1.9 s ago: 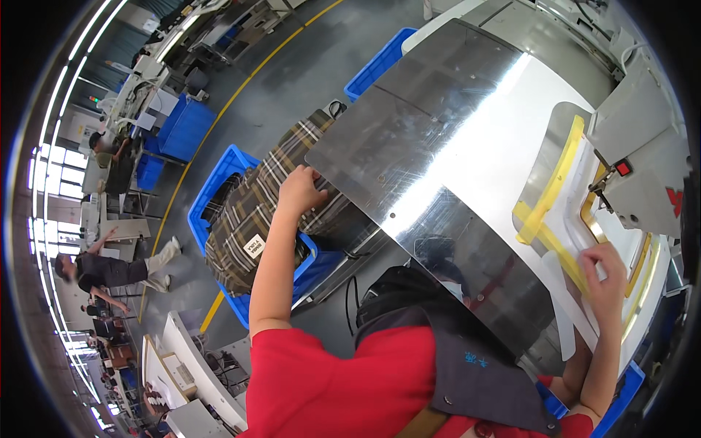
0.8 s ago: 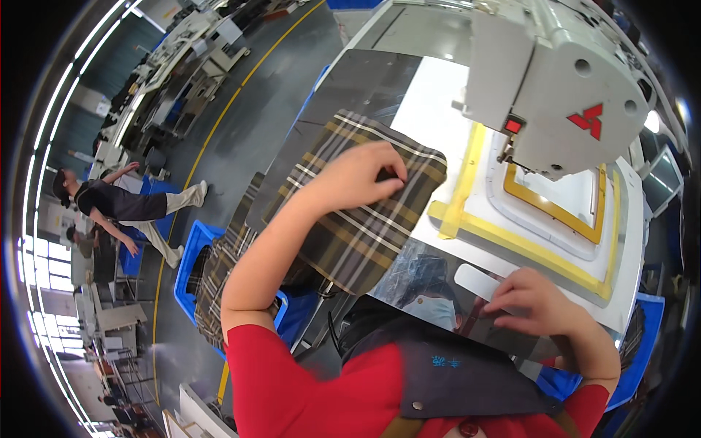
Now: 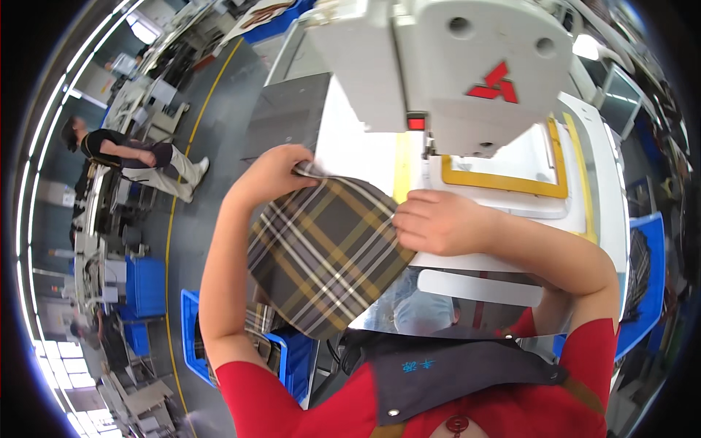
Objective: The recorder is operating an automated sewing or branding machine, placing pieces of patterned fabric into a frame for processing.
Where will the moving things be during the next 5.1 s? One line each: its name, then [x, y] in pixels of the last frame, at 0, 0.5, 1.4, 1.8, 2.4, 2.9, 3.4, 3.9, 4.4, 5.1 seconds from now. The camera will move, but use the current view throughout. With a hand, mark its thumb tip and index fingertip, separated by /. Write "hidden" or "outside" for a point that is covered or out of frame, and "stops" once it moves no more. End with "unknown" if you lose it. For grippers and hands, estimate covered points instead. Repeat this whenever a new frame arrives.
plain plaid fabric panel: [326, 254] [371, 210] [480, 181] [476, 187] [485, 160] [508, 157] stops
plaid fabric piece with brand label: hidden hidden hidden hidden hidden hidden hidden hidden [613, 285] [633, 266]
left hand: [315, 186]/[315, 169] [371, 123]/[370, 109] [393, 120]/[391, 102] [398, 128]/[396, 112] [370, 140]/[367, 127] [433, 251]/[446, 207] [441, 248]/[455, 215] [432, 243]/[441, 212] [413, 222]/[424, 204] [428, 231]/[439, 214]
right hand: [414, 237]/[408, 230] [448, 232]/[436, 218] [542, 243]/[546, 226] [542, 134]/[542, 126] [552, 102]/[552, 94] [530, 236]/[533, 220] [534, 238]/[540, 221] [524, 240]/[534, 226] [628, 258]/[629, 255] [619, 283]/[624, 277]

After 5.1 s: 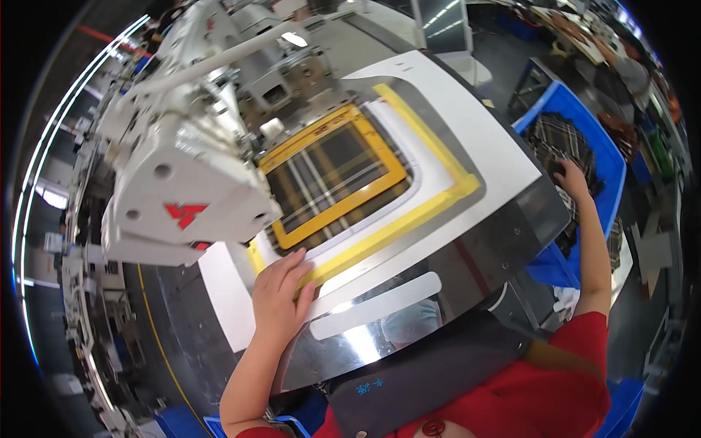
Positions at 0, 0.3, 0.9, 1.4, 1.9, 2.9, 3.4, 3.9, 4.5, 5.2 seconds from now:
plaid fabric piece with brand label: [556, 148] [553, 149] [476, 118] [322, 183] [319, 191] [333, 166] [336, 164] [339, 158] [330, 169] [340, 243]
white rounded strip: [377, 307] [377, 307] [377, 307] [377, 307] [377, 307] [377, 307] [377, 307] [377, 307] [473, 228] [386, 262]
left hand: [310, 283]/[307, 266] [311, 285]/[306, 267] [305, 277]/[303, 262] [256, 218]/[253, 206] [274, 208]/[269, 186] [283, 208]/[278, 188] [280, 208]/[278, 187] [286, 200]/[282, 175] [273, 219]/[276, 204] [274, 237]/[268, 222]
right hand: [556, 172]/[557, 162] [558, 159]/[561, 158] [518, 75]/[504, 69] [284, 164]/[283, 160] [287, 170]/[285, 165] [323, 238]/[307, 228] [324, 234]/[306, 226] [326, 227]/[315, 221] [324, 239]/[307, 229] [326, 238]/[305, 223]

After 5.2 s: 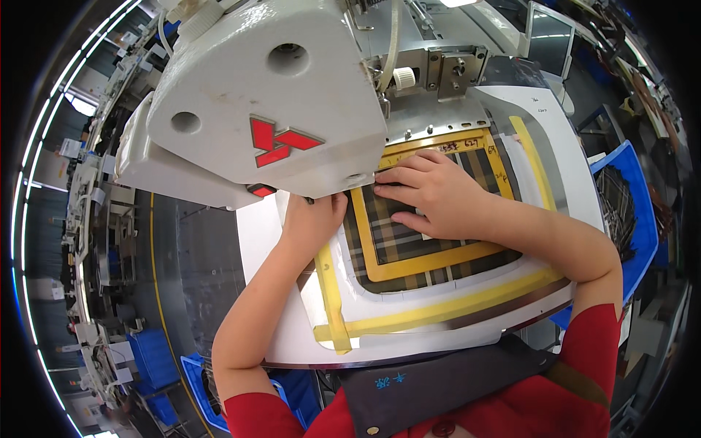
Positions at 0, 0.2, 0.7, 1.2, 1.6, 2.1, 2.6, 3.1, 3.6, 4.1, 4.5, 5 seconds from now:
plaid fabric piece with brand label: [411, 224] [402, 232] [433, 210] [431, 214] [429, 216] [425, 218] [441, 210] [435, 212] [420, 205] [393, 209] [375, 201] [357, 205]
white rounded strip: [451, 258] [405, 197] hidden hidden hidden hidden hidden hidden hidden hidden hidden [421, 299]
left hand: [334, 193]/[333, 176] [332, 193]/[329, 176] [392, 251]/[400, 214] [382, 249]/[390, 216] [385, 250]/[392, 219] [376, 250]/[381, 219] [437, 237]/[432, 197] [439, 223]/[436, 184] [423, 219]/[425, 181] [425, 227]/[437, 200] [413, 250]/[427, 232] [406, 260]/[412, 237]
right hand: [399, 215]/[382, 192] [396, 223]/[381, 196] [479, 209]/[479, 178] [481, 209]/[478, 178] [481, 209]/[480, 179] [467, 215]/[470, 182] [467, 216]/[469, 180] [458, 216]/[453, 182] [468, 252]/[456, 229] [465, 253]/[451, 234] [457, 256]/[445, 238] [446, 251]/[430, 234]

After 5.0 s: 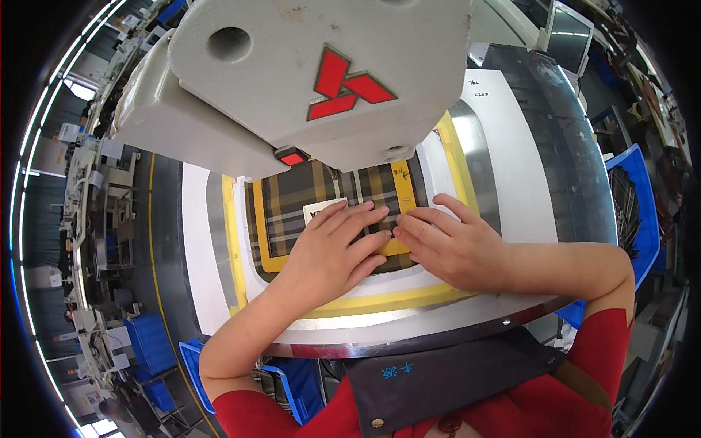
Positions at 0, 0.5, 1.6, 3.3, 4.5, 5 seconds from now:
plain plaid fabric panel: [394, 264] [394, 264] [394, 264] [403, 241] hidden hidden
plaid fabric piece with brand label: [323, 197] [286, 192] [288, 174] [431, 187] hidden hidden
left hand: [377, 258]/[384, 234] [358, 235]/[359, 205] [374, 300]/[383, 257] [333, 308]/[319, 233] [159, 319]/[158, 309] [345, 293]/[346, 290]
right hand: [423, 251]/[405, 232] [403, 220]/[380, 202] [387, 182]/[381, 167] [525, 88]/[529, 64] [431, 273]/[420, 262] [418, 312]/[365, 277]

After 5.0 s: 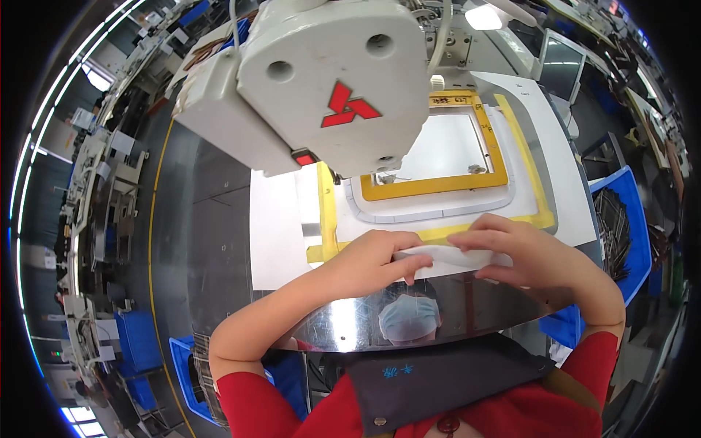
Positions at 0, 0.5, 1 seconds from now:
left hand: [429, 264]/[420, 268] [358, 222]/[375, 194] [400, 239]/[398, 191]
right hand: [484, 274]/[452, 244] [409, 184]/[418, 185] [411, 177]/[426, 169]

